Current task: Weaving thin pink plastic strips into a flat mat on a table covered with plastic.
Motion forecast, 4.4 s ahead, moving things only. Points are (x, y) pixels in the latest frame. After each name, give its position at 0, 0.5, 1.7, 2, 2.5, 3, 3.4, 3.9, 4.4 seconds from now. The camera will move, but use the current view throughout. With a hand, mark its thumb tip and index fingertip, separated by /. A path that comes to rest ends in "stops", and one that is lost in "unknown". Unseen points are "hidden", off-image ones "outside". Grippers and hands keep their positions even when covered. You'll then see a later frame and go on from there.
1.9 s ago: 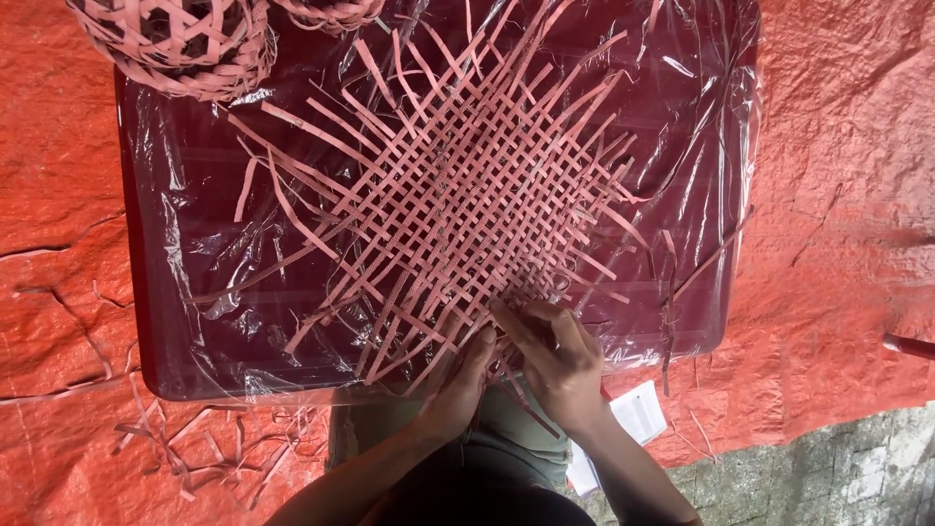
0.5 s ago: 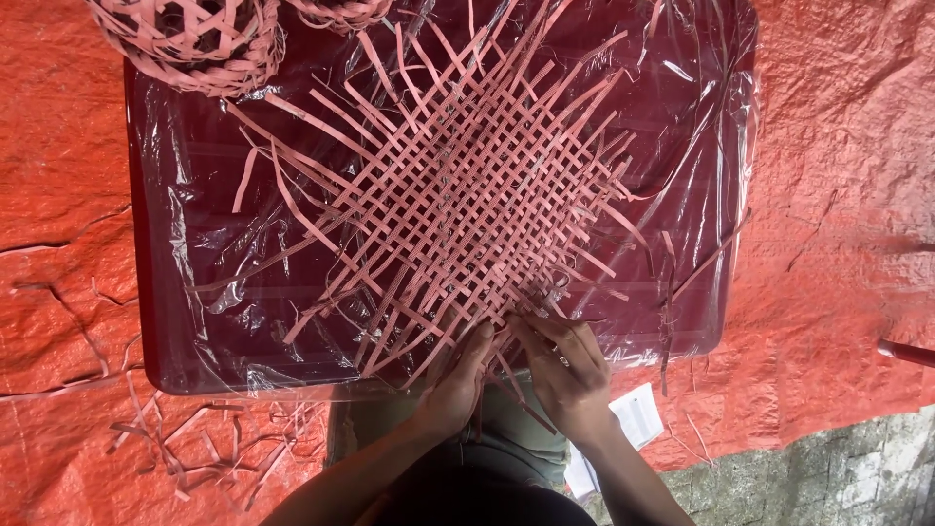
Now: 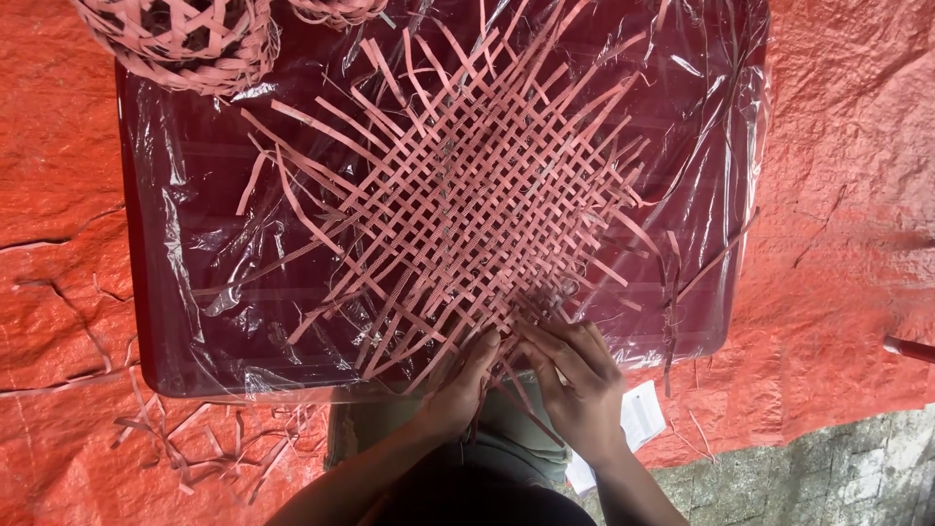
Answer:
pink woven strip mat: (489, 206) (481, 204) (475, 205) (472, 204) (488, 201) (486, 197) stops
left hand: (493, 339)/(505, 325) (492, 337)/(506, 326) (453, 335)/(487, 338) (483, 339)/(503, 329) (490, 439)/(490, 391) (324, 304)/(407, 270) (347, 296)/(415, 274) (384, 301)/(420, 269) (387, 296)/(411, 276)
right hand: (523, 349)/(524, 331) (539, 337)/(515, 327) (515, 380)/(513, 377) (572, 393)/(566, 385) (506, 369)/(504, 324) (443, 350)/(449, 308) (465, 332)/(450, 312) (472, 329)/(462, 305) (460, 315)/(456, 291)

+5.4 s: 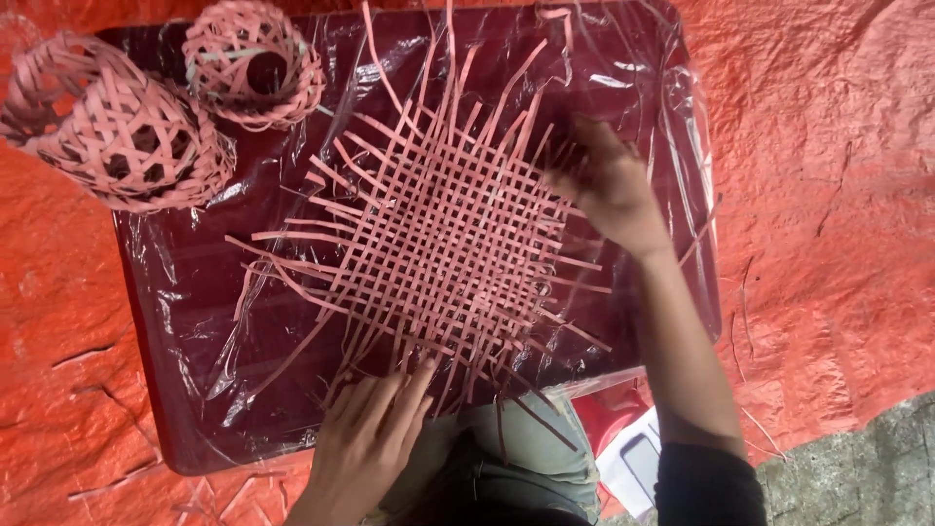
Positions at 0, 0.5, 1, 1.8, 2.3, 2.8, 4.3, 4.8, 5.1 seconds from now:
pink woven strip mat: (453, 243) (453, 243) (453, 243) (511, 260) (455, 298) (424, 293) (424, 293) (424, 293) (413, 297)
left hand: (425, 400)/(424, 362) (431, 385)/(418, 345) (429, 384)/(411, 354) (337, 408)/(404, 349) (290, 270)/(370, 207) (364, 433)/(358, 430) (334, 449)/(312, 411) (410, 496)/(409, 478) (442, 458)/(446, 426)
right hand: (542, 174)/(566, 123) (543, 223)/(558, 185) (523, 232)/(533, 207) (674, 182)/(686, 178) (584, 451)/(569, 431) (613, 321)/(632, 270) (656, 342)/(638, 328) (539, 433)/(534, 428) (488, 453)/(475, 445)

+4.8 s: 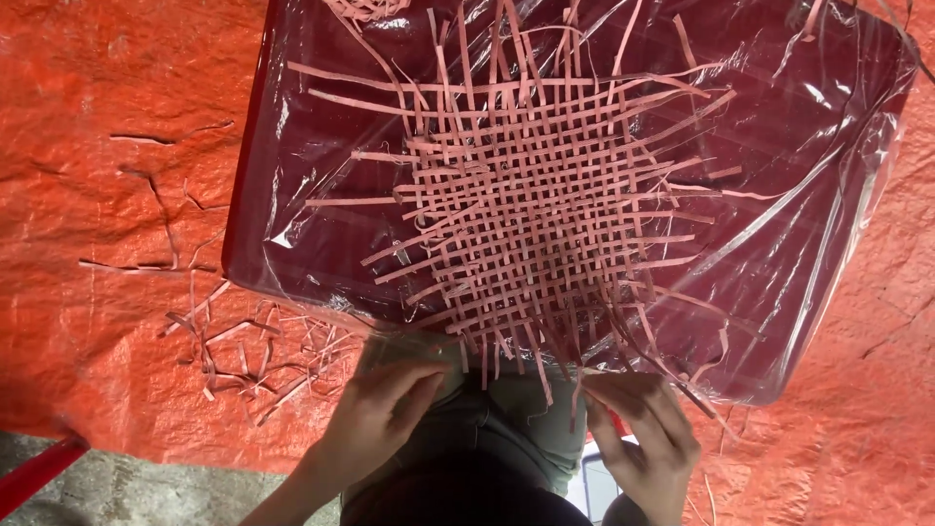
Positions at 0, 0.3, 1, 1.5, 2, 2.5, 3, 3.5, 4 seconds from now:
left hand: (437, 383)/(447, 368) (481, 369)/(500, 343) (472, 363)/(487, 344) (453, 364)/(467, 343) (461, 361)/(474, 340) (473, 329)/(470, 311) (475, 340)/(473, 312) (489, 337)/(456, 314) (442, 366)/(463, 373)
right hand: (583, 398)/(586, 391) (518, 388)/(517, 375) (505, 379)/(512, 378) (479, 387)/(476, 382) (502, 349)/(503, 335) (487, 341)/(488, 327) (497, 347)/(496, 332) (506, 349)/(512, 336) (512, 347)/(518, 334)

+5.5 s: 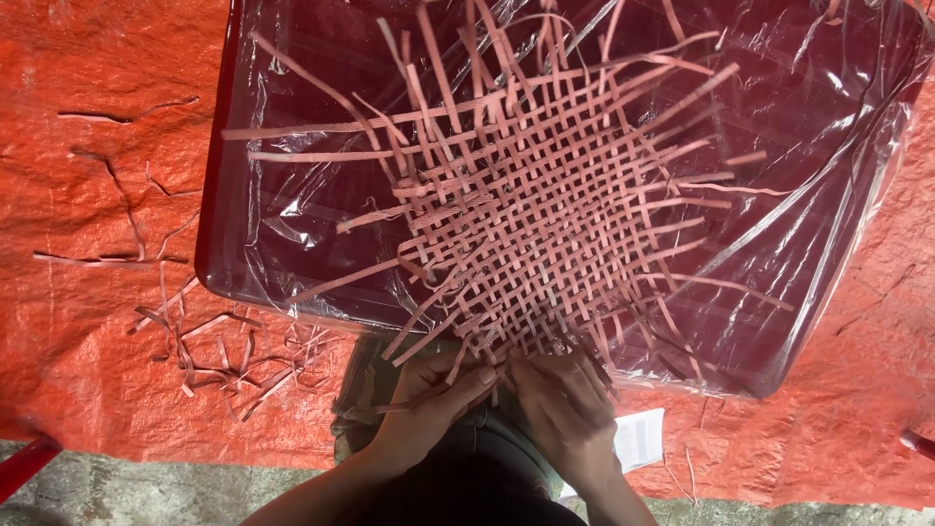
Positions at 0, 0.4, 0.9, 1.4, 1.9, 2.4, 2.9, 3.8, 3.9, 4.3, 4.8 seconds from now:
pink woven strip mat: (527, 218) (530, 220) (530, 226) (526, 217) (521, 215) (506, 215) (502, 216) (499, 214) (497, 217) (497, 217) (506, 223)
left hand: (490, 374)/(504, 360) (491, 370)/(502, 364) (487, 370)/(497, 364) (485, 366)/(497, 361) (474, 373)/(479, 350) (458, 368)/(472, 357) (479, 378)/(479, 343) (492, 383)/(469, 347) (493, 384)/(471, 351) (487, 382)/(482, 354) (483, 372)/(496, 366)
right hand: (514, 376)/(515, 361) (523, 372)/(529, 360) (520, 375)/(530, 371) (521, 375)/(532, 362) (571, 410)/(570, 392) (534, 399)/(538, 371) (537, 393)/(537, 383) (511, 414)/(515, 397) (516, 411)/(519, 397) (519, 410)/(518, 399) (517, 361)/(531, 357)

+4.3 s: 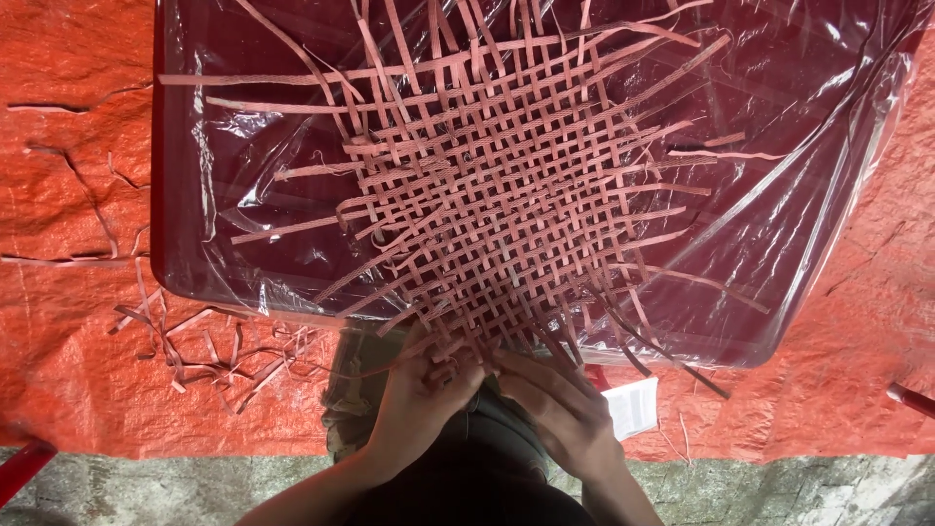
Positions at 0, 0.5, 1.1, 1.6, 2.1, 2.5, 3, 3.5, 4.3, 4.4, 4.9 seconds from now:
pink woven strip mat: (494, 194) (504, 202) (503, 204) (503, 200) (504, 198) (516, 203) (510, 204) (507, 202) (507, 195) (506, 197) (516, 204)
left hand: (476, 364)/(473, 336) (473, 354)/(488, 349) (470, 356)/(480, 337) (471, 356)/(482, 350) (476, 357)/(489, 344) (480, 357)/(490, 351) (481, 357)/(493, 354) (480, 359)/(494, 346) (485, 332)/(498, 342) (482, 334)/(489, 321) (490, 345)/(496, 359)
right hand: (506, 394)/(505, 383) (509, 345)/(523, 341) (507, 362)/(497, 345) (498, 355)/(496, 340) (500, 351)/(503, 339) (515, 371)/(526, 356) (504, 355)/(512, 355) (538, 418)/(553, 399) (550, 401)/(560, 389) (545, 404)/(557, 409) (548, 354)/(564, 323)

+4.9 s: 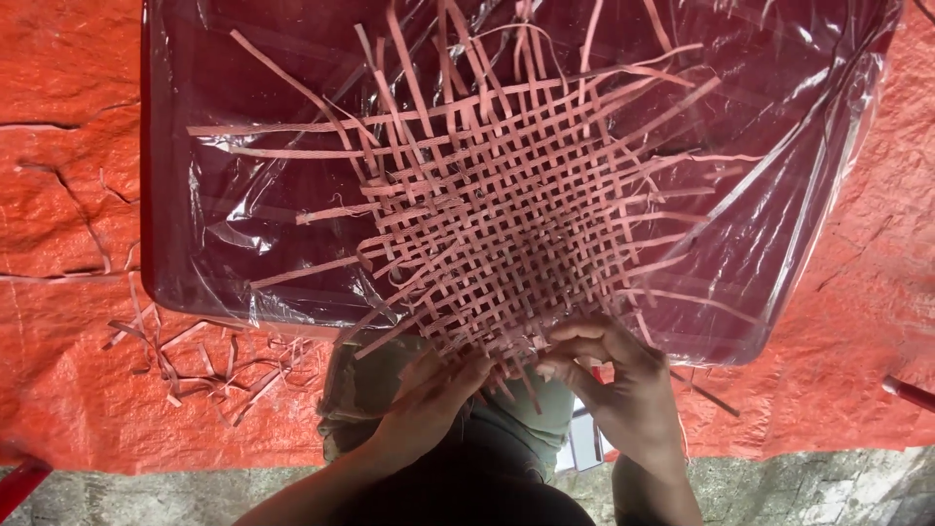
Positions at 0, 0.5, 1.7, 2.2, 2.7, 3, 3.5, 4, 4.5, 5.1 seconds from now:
left hand: (482, 362)/(488, 377) (493, 368)/(503, 360) (487, 375)/(493, 369) (494, 378)/(502, 361) (488, 368)/(498, 345) (492, 373)/(498, 353) (484, 374)/(502, 368) (476, 370)/(467, 338) (468, 370)/(469, 356) (399, 401)/(469, 347)
right hand: (540, 369)/(554, 338) (544, 354)/(539, 342) (518, 355)/(515, 325) (519, 344)/(517, 319) (539, 360)/(551, 343) (526, 362)/(536, 359) (531, 350)/(546, 347) (597, 373)/(588, 355) (576, 363)/(571, 355) (567, 380)/(572, 368)

